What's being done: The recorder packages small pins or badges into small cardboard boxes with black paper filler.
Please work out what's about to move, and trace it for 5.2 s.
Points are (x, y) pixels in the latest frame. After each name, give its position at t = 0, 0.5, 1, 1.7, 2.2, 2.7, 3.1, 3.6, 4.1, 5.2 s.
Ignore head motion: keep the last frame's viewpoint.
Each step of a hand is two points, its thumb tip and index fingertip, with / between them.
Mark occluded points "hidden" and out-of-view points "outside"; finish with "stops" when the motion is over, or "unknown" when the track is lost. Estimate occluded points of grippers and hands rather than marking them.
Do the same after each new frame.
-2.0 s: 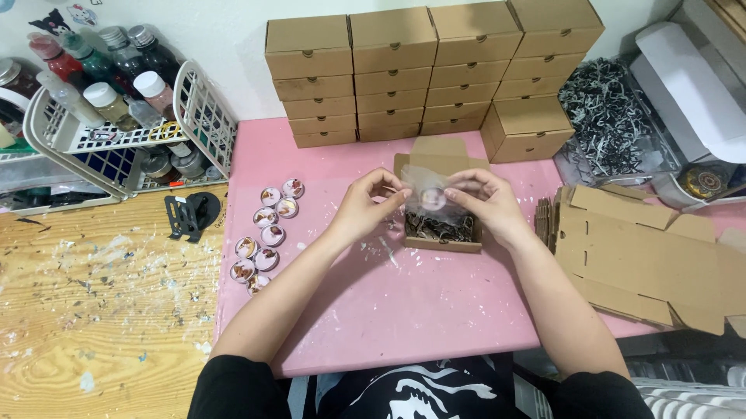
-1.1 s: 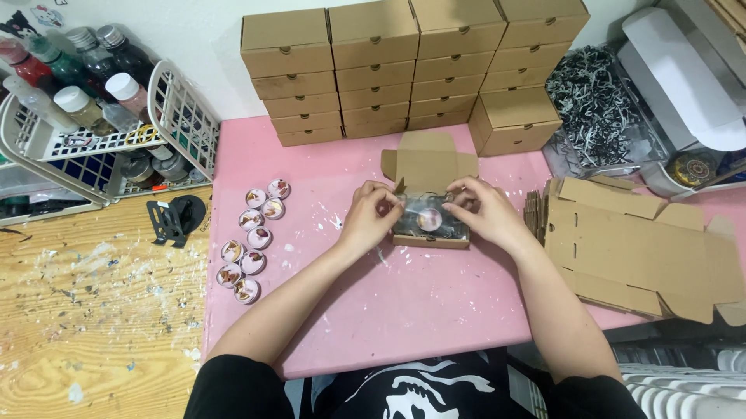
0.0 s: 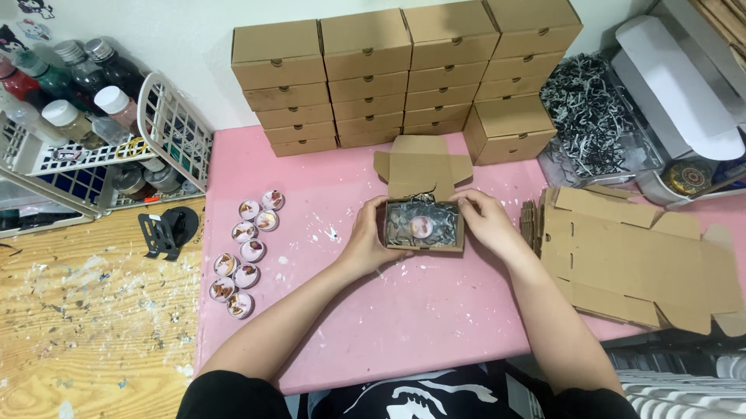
small cardboard box with filler and pin: (423, 219) (431, 218) (425, 211) (415, 210) (414, 210) (413, 209) (413, 209) (412, 208) (412, 208) (427, 202)
left hand: (411, 256)/(387, 198) (416, 262)/(391, 200) (411, 245)/(376, 190) (405, 236)/(374, 191) (404, 237)/(372, 193) (397, 224)/(376, 188) (396, 224)/(376, 190) (383, 212)/(378, 196) (385, 218)/(378, 193) (411, 234)/(384, 182)
right hand: (460, 202)/(454, 199) (463, 200)/(472, 184) (463, 196)/(459, 181) (470, 190)/(450, 182) (448, 199)/(444, 183) (427, 221)/(427, 190) (427, 222)/(426, 192) (437, 209)/(427, 193) (435, 217)/(437, 183) (483, 182)/(481, 160)

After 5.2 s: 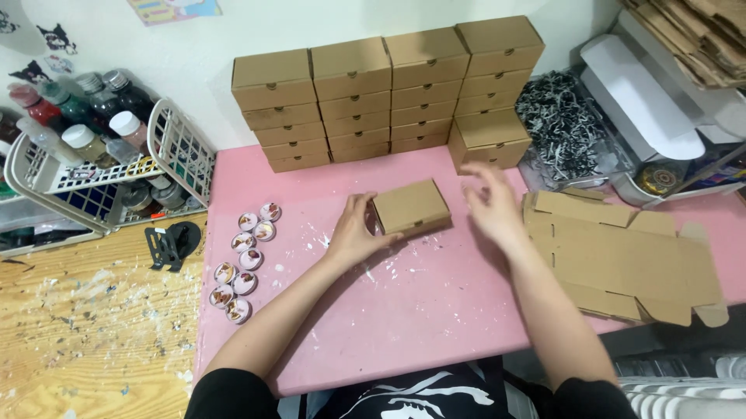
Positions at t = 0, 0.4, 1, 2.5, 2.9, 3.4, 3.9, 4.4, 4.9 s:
small cardboard box with filler and pin: (411, 208) (489, 123) (499, 115) (505, 114) stops
foldable cardboard box blank: (620, 258) (620, 258) (620, 258) (398, 172) (397, 197) (407, 214) (405, 225) stops
left hand: (400, 240)/(373, 192) (482, 159)/(443, 107) (482, 143)/(454, 119) (410, 206)/(410, 175) (376, 265)/(346, 189) (385, 254)/(380, 221) (387, 254)/(379, 225) (396, 276)/(387, 218) (395, 289)/(394, 217)
right hand: (464, 188)/(461, 168) (518, 129)/(521, 110) (525, 122)/(531, 105) (415, 262)/(412, 244) (405, 273)/(402, 264) (412, 253)/(403, 253) (451, 262)/(434, 203) (415, 264)/(417, 205) (429, 236)/(421, 206)

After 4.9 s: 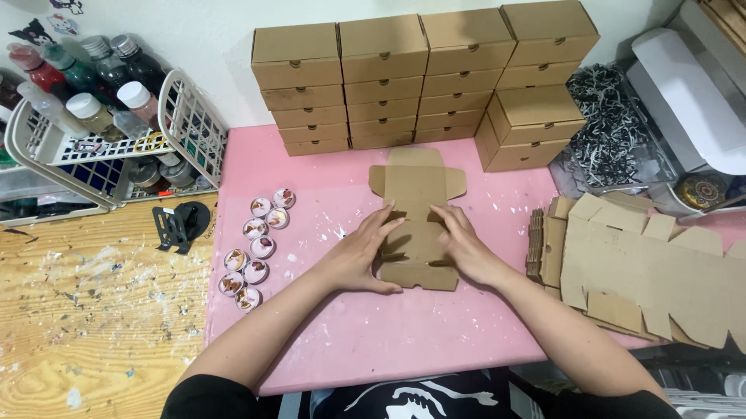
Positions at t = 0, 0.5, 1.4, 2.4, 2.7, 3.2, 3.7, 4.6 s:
foldable cardboard box blank: (416, 222) (417, 216) (421, 221) (426, 206) (427, 179) stops
bunch of black shredded paper: hidden hidden hidden hidden hidden hidden (609, 129) (557, 120)
left hand: (398, 293)/(404, 217) (400, 264)/(390, 248) (400, 262)/(394, 237) (407, 245)/(396, 192) (407, 214)/(391, 160) (439, 204)/(427, 164) (582, 181)/(594, 135) (529, 116)/(532, 103)
right hand: (439, 239)/(433, 206) (430, 247)/(433, 243) (457, 213)/(449, 203) (456, 179)/(451, 177) (452, 163)/(468, 152) (633, 116)/(647, 103) (613, 134)/(626, 120) (632, 145)/(632, 136)

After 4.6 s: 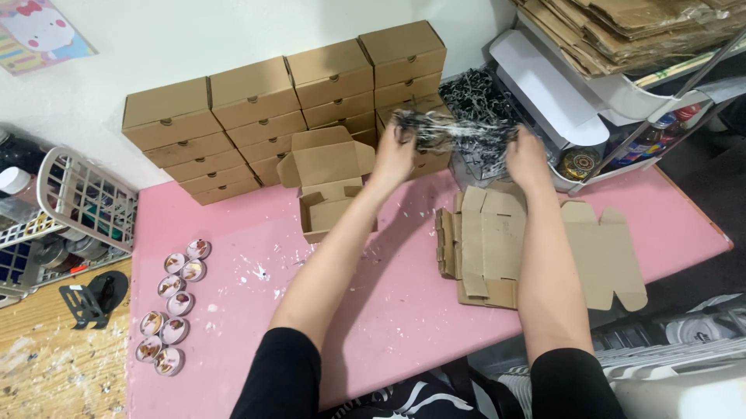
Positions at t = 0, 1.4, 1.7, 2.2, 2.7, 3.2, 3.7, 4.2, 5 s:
bunch of black shredded paper: (443, 130) (337, 200) (335, 208) (340, 206) (336, 215) (331, 221) (325, 217) (335, 217) (347, 210)
left hand: (414, 132)/(415, 120) (322, 198)/(328, 185) (311, 209)/(314, 202) (319, 207)/(320, 193) (312, 209)/(315, 198) (317, 208)/(317, 194) (311, 199)/(309, 194) (315, 203)/(324, 191) (336, 219)/(335, 217)
right hand: (514, 141)/(513, 132) (341, 199)/(327, 179) (350, 202)/(342, 191) (350, 194)/(345, 186) (344, 203)/(341, 200) (343, 211)/(336, 207) (346, 227)/(344, 229) (346, 197)/(348, 197) (480, 170)/(480, 166)

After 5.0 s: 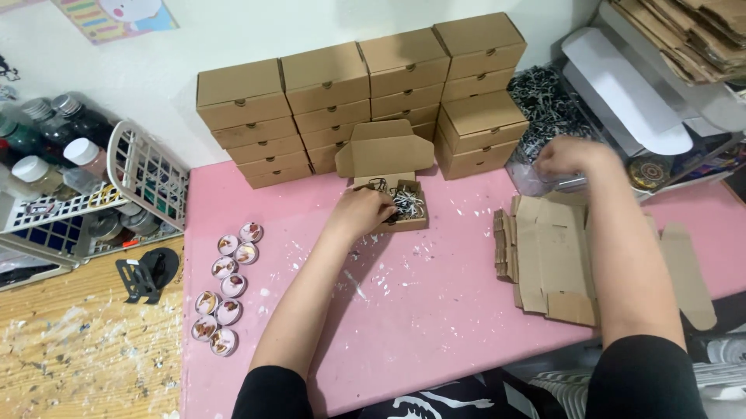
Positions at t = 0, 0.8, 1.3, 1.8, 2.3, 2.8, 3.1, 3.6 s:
bunch of black shredded paper: (402, 203) (401, 200) (399, 203) (386, 200) stops
empty clear plastic bag: hidden (523, 156) (476, 149) (389, 225) (377, 220) (379, 238) (380, 222) (355, 202)
left hand: (394, 211)/(391, 208) (399, 217)/(397, 198) (389, 199)/(384, 188) (373, 193)/(382, 169) (372, 198)/(373, 190) (385, 219)/(384, 209) (368, 200)/(365, 195) (330, 192)/(323, 194)
right hand: (539, 171)/(538, 167) (514, 175)/(535, 139) (491, 158)/(481, 143) (391, 211)/(390, 209) (389, 222)/(395, 187) (397, 223)/(397, 214) (390, 223)/(387, 197) (375, 235)/(372, 237)

